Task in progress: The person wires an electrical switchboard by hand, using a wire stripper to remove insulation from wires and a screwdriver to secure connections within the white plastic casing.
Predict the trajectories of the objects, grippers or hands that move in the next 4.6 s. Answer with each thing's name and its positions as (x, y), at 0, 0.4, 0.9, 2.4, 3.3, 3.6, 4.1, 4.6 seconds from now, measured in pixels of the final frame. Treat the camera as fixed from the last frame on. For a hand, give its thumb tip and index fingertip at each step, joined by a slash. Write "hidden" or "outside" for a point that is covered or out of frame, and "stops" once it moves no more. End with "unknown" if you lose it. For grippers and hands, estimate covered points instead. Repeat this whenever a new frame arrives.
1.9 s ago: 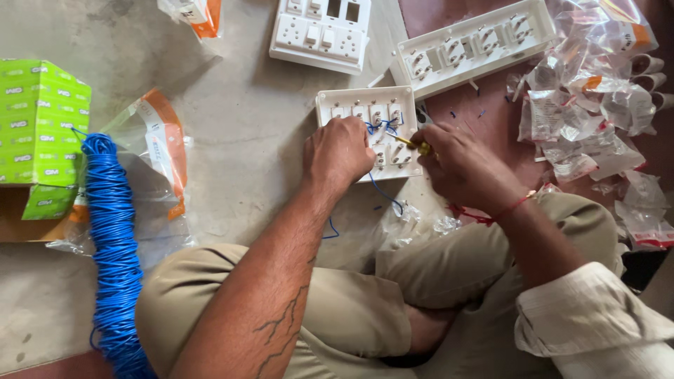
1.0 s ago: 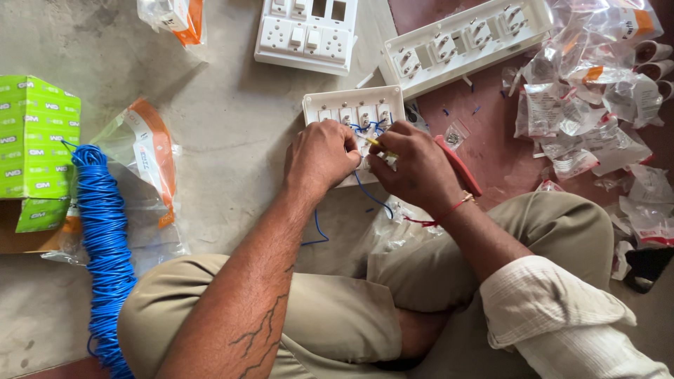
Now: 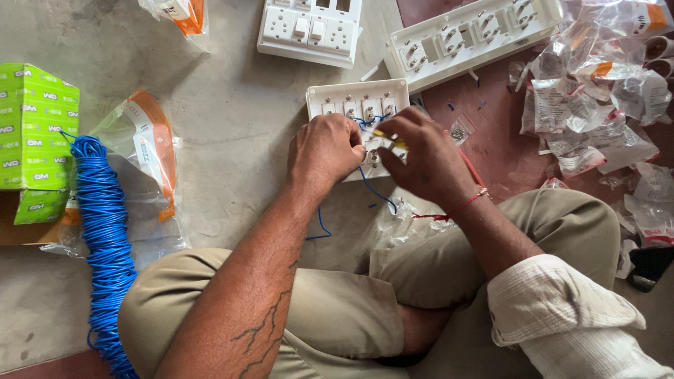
yellow screwdriver: (388, 138) (409, 117) (407, 117) (411, 115) (395, 152) (391, 156) (386, 148) (390, 150)
length of blue wire: (321, 221) (323, 228) (324, 227) (322, 226) (341, 214) (345, 217) (349, 216) (350, 220)
left hand: (357, 148)/(359, 145) (359, 149)/(357, 145) (369, 154)/(363, 148) (367, 151)/(363, 144) (365, 154)/(388, 144) (370, 152)/(389, 144) (373, 144)/(383, 142) (377, 145)/(387, 146)
right hand: (382, 154)/(381, 134) (389, 138)/(396, 123) (392, 138)/(394, 128) (392, 135)/(396, 125) (396, 166)/(392, 153) (392, 167)/(386, 156) (393, 150)/(395, 136) (393, 171)/(387, 141)

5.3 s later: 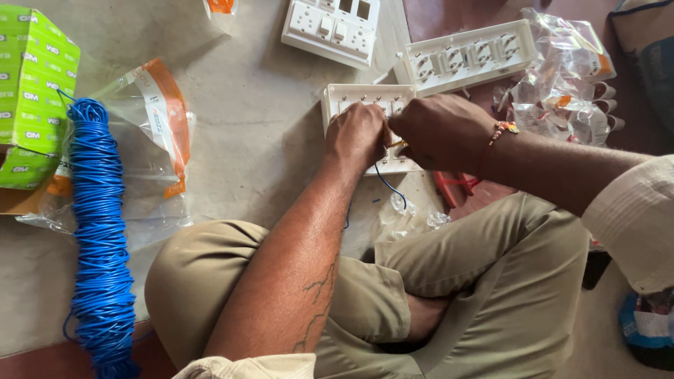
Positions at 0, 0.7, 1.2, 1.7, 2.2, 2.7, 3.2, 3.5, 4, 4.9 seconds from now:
yellow screwdriver: (398, 144) hidden hidden hidden hidden (394, 146) (428, 136) (422, 146) (416, 166) (416, 166)
red-handled pliers: (450, 185) (450, 185) (450, 185) (450, 185) (450, 185) (450, 185) (450, 185) (450, 185) (450, 185) (439, 136)
length of blue wire: (348, 219) (350, 214) (353, 212) (350, 213) (349, 209) (343, 209) (339, 205) (345, 197) (315, 218) (307, 214)
left hand: (383, 139)/(381, 136) (378, 146)/(381, 143) (380, 148)/(389, 146) (383, 143)/(384, 143) (376, 148)/(384, 145) (374, 150)/(382, 144) (371, 139)/(377, 128) (353, 144)/(343, 130) (413, 157)/(404, 148) (390, 162)/(385, 161)
right hand: (403, 152)/(409, 138) (408, 150)/(422, 143) (413, 144)/(429, 143) (415, 155)/(423, 156) (415, 147)/(418, 139) (397, 150)/(421, 151) (429, 141)/(429, 135) (418, 155)/(424, 146) (416, 128)/(405, 133) (433, 154)/(436, 162)

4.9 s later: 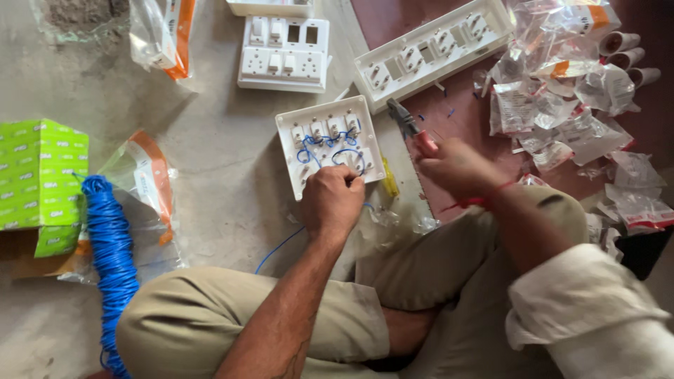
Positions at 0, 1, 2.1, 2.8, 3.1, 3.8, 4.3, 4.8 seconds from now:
red-handled pliers: (419, 137) (397, 172) (390, 172) (427, 153) (420, 153) (419, 144) (398, 154) (389, 149)
length of blue wire: (282, 242) (280, 251) (281, 260) hidden hidden hidden (386, 214) (386, 214)
left hand: (360, 178)/(357, 177) (351, 168)/(347, 162) (350, 170)/(349, 173) (353, 168)/(361, 156) (351, 161)/(357, 153) (340, 175)/(344, 156) (353, 131)/(345, 133) (351, 125)/(347, 132)
right hand: (418, 156)/(428, 161) (405, 185)/(401, 180) (392, 192)/(408, 187) (419, 175)/(405, 161) (416, 179)/(401, 164) (414, 171)/(402, 161) (399, 187)/(393, 187) (389, 180)/(383, 179)

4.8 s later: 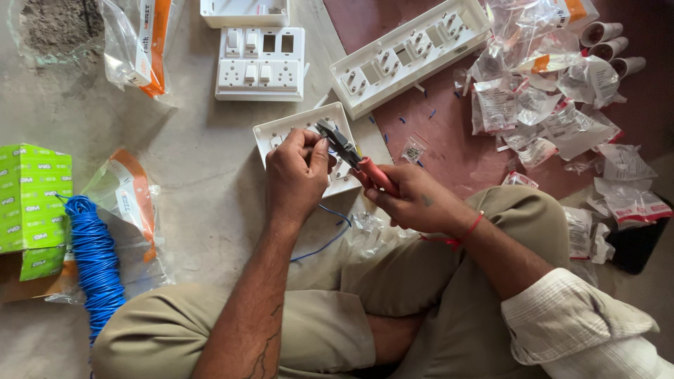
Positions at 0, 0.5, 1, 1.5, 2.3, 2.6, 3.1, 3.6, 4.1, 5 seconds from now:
yellow screwdriver: (375, 187) (375, 187) (375, 187) (375, 187) (375, 187) (375, 187) (375, 187) (375, 187) (380, 171) (375, 141)
red-handled pliers: (360, 164) (367, 161) (374, 158) (372, 164) (400, 142) (398, 141) (405, 140) (405, 150) (400, 140) (400, 140)
length of blue wire: (324, 245) (324, 245) (324, 245) (324, 245) (324, 245) (290, 277) (294, 183) (312, 207) (339, 274) (292, 222)
left hand: (324, 140)/(322, 147) (333, 144)/(338, 152) (364, 151)/(334, 159) (357, 151)/(334, 161) (317, 194)/(282, 168) (358, 254)/(348, 254) (282, 177)/(290, 180) (308, 174)/(296, 164) (347, 165)/(346, 153) (346, 158)/(343, 158)
right hand: (367, 194)/(362, 192) (374, 188)/(380, 170) (389, 187)/(390, 187) (383, 192)/(387, 200) (391, 161)/(383, 167) (392, 160)/(384, 164) (400, 159)/(397, 161) (408, 178)/(425, 160) (382, 182)/(388, 164) (358, 158)/(354, 171)

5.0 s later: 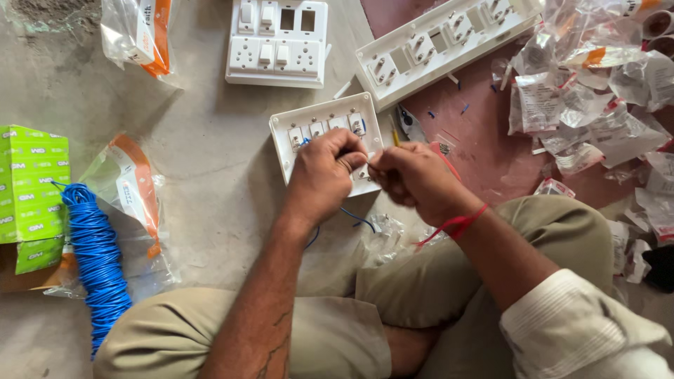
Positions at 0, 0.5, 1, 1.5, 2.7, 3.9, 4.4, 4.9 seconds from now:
yellow screwdriver: (396, 138) (383, 172) (390, 163) (402, 139) (392, 147) (395, 146) (390, 166) (369, 174)
length of blue wire: (316, 232) (318, 228) (320, 227) (313, 229) (313, 230) (350, 154) (340, 168) (337, 171)
left hand: (364, 154)/(361, 154) (350, 142)/(349, 147) (350, 139)/(349, 144) (351, 144)/(350, 147) (356, 144)/(356, 146) (352, 150)/(352, 145) (357, 174)/(355, 159) (356, 172)/(357, 163)
right hand: (375, 154)/(371, 168) (363, 160)/(365, 152) (369, 159)/(373, 137) (374, 145)/(363, 162) (373, 147)/(371, 144) (366, 147)/(366, 153) (391, 173)/(397, 153) (378, 181)/(375, 161)

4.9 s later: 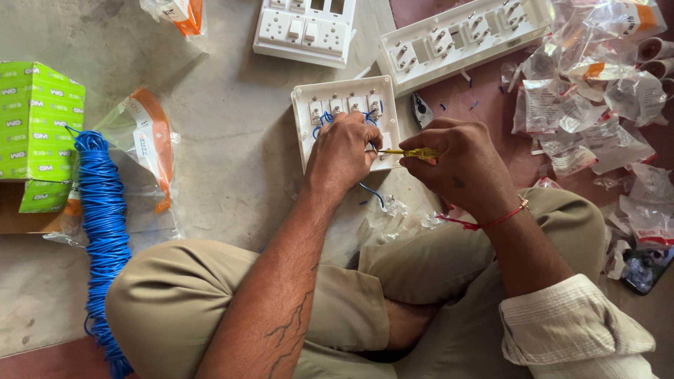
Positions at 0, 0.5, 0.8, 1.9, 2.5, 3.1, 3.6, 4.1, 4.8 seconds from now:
yellow screwdriver: (409, 153) (406, 159) (405, 159) (407, 152) (415, 132) (384, 140) (382, 141) (395, 137) (390, 123)
length of blue wire: (371, 149) (372, 150) (373, 148) hidden (332, 202) stops
left hand: (375, 158)/(378, 149) (379, 158)/(379, 148) (377, 158)/(379, 148) (375, 156)/(378, 147) (365, 138)/(368, 126) (347, 127)/(354, 119) (345, 129)/(353, 121) (347, 129)/(354, 123) (359, 123)/(367, 117)
right hand: (405, 165)/(404, 145) (402, 170)/(395, 157) (400, 170)/(396, 156) (411, 160)/(404, 148) (402, 154)/(411, 144) (380, 158)/(384, 148) (388, 163)/(383, 154) (390, 155)/(388, 147) (381, 141)/(378, 128)

